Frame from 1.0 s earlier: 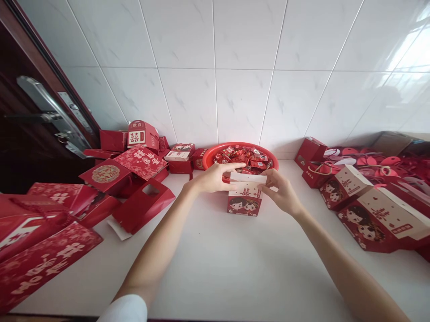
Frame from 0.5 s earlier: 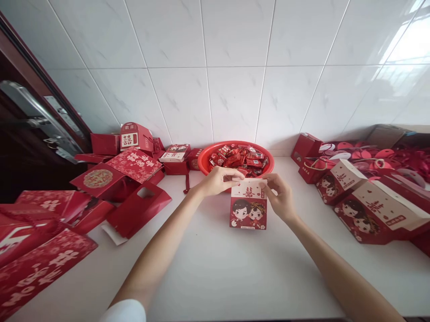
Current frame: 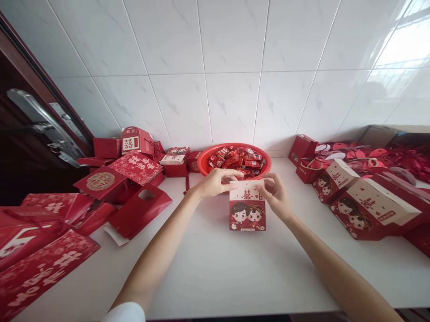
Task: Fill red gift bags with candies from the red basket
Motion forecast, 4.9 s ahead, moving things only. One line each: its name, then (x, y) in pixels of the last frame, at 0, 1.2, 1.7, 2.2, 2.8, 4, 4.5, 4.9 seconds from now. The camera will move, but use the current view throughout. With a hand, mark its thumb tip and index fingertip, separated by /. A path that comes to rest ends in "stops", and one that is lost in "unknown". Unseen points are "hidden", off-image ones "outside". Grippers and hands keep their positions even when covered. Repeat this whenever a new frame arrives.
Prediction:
red and cream gift box with cartoon couple: (247, 206) hidden (402, 242) stops
plain red gift bag with oval window: (139, 213) (139, 213) (139, 213) (139, 213) (157, 207) (243, 214) (236, 214) (237, 214)
left hand: (238, 187)/(243, 177) (243, 218)/(241, 223) (238, 215)/(237, 221) (166, 194)/(156, 180) (151, 222)/(140, 200) (245, 188)/(248, 190) (241, 191)/(243, 191) (238, 184)/(243, 187)

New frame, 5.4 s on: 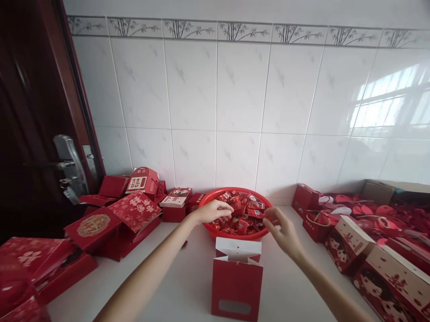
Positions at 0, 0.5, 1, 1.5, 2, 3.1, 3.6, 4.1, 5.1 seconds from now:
handful of red candy packets: hidden hidden hidden hidden (248, 208) (244, 203) (243, 202) (242, 202) (266, 199)
left hand: (232, 215)/(234, 215) (228, 241)/(228, 235) (232, 225)/(232, 221) (237, 206)/(233, 201) (231, 203)/(231, 192) (235, 201)/(237, 202) (238, 205)/(238, 203) (239, 208)/(241, 203) (246, 234)/(251, 232)
right hand: (263, 220)/(262, 219) (242, 217)/(242, 206) (248, 196)/(249, 200) (247, 195)/(246, 198) (241, 204)/(243, 208) (244, 205)/(240, 199) (247, 212)/(238, 211) (240, 205)/(242, 201) (267, 197)/(270, 198)

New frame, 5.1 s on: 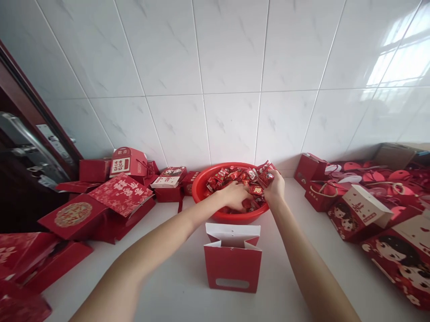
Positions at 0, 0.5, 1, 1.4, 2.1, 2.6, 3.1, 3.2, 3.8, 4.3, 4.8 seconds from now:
handful of red candy packets: (265, 173) (262, 174) (261, 175) (262, 175) (257, 176) (256, 178) (255, 179) (255, 178) (255, 179) (253, 180) (252, 177)
left hand: (243, 209)/(249, 206) (225, 200)/(229, 198) unknown
right hand: (267, 170)/(270, 171) (262, 170)/(265, 171) (261, 171)/(264, 171) (261, 170)/(264, 171) (256, 172)/(260, 172) (254, 173)/(258, 173) (252, 173)/(255, 173) (251, 173)/(253, 173) (251, 173)/(254, 173) (249, 173)/(252, 173) (251, 172)/(251, 169)

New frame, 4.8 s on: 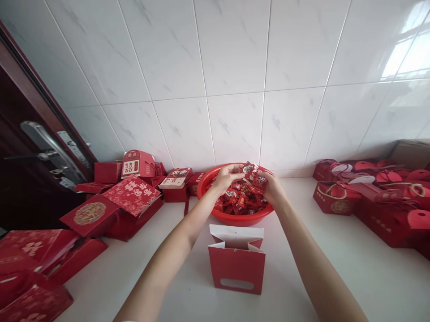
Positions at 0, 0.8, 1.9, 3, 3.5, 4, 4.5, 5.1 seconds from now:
plain red gift bag with oval window: (236, 262) (236, 262) (236, 262) (236, 262) (237, 250) (236, 243) (241, 238) (248, 241)
handful of red candy packets: (257, 178) (266, 178) (264, 181) (277, 194) (259, 208) (250, 201) (277, 194) (265, 190)
small bunch of red wrapped candies: hidden hidden (233, 179) (213, 208) (225, 214) hidden hidden hidden
left hand: (248, 174)/(247, 167) (245, 207)/(248, 201) (237, 180)/(238, 172) (228, 216)/(228, 212) (230, 229)/(237, 218) (232, 207)/(234, 207) (235, 228)/(246, 213) (235, 255)/(251, 240)
right hand: (255, 173)/(255, 171) (263, 171)/(266, 171) (260, 172)/(262, 172) (263, 186)/(269, 183) (245, 207)/(246, 200) (240, 199)/(241, 193) (261, 188)/(264, 184) (254, 183)/(256, 181)

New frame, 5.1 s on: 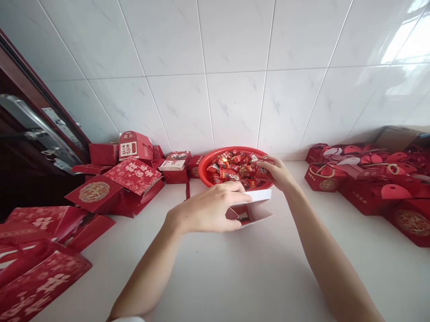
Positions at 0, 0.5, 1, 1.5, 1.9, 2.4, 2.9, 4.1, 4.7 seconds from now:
plain red gift bag with oval window: (249, 210) (245, 209) (243, 211) (244, 211) (245, 212) (244, 211) (240, 206) (241, 209) (241, 210)
red and white wrapped candies: hidden hidden hidden hidden hidden hidden (259, 155) (246, 173) (244, 184)
left hand: (238, 220)/(252, 209) (229, 211)/(248, 207) (227, 214)/(246, 212) (227, 216)/(247, 214) (228, 217)/(247, 216) (228, 217)/(247, 216) (226, 197)/(243, 193) (230, 195)/(241, 181) (242, 184)/(240, 186)
right hand: (254, 162)/(255, 161) (257, 159)/(257, 159) (249, 178)/(244, 177) (244, 184)/(241, 182) (241, 171)/(241, 173) (241, 185)/(238, 185) (256, 151)/(259, 151) (248, 162)/(251, 163) (246, 178)/(239, 171)

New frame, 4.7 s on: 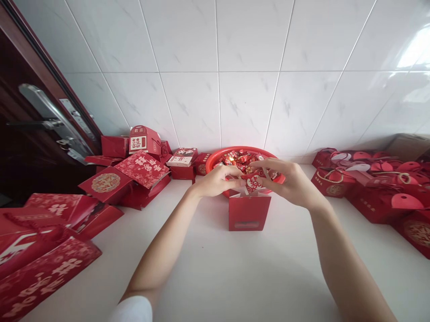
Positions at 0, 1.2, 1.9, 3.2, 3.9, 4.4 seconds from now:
plain red gift bag with oval window: (249, 209) (246, 211) (248, 201) (251, 201) (274, 206) outside
left hand: (251, 184)/(248, 186) (242, 202)/(250, 188) (240, 184)/(248, 179) (242, 170)/(241, 164) (251, 177)/(252, 154) (247, 169)/(245, 167)
right hand: (257, 178)/(249, 170) (246, 195)/(246, 203) (260, 189)/(253, 167) (264, 166)/(260, 165) (300, 180)/(290, 183) outside

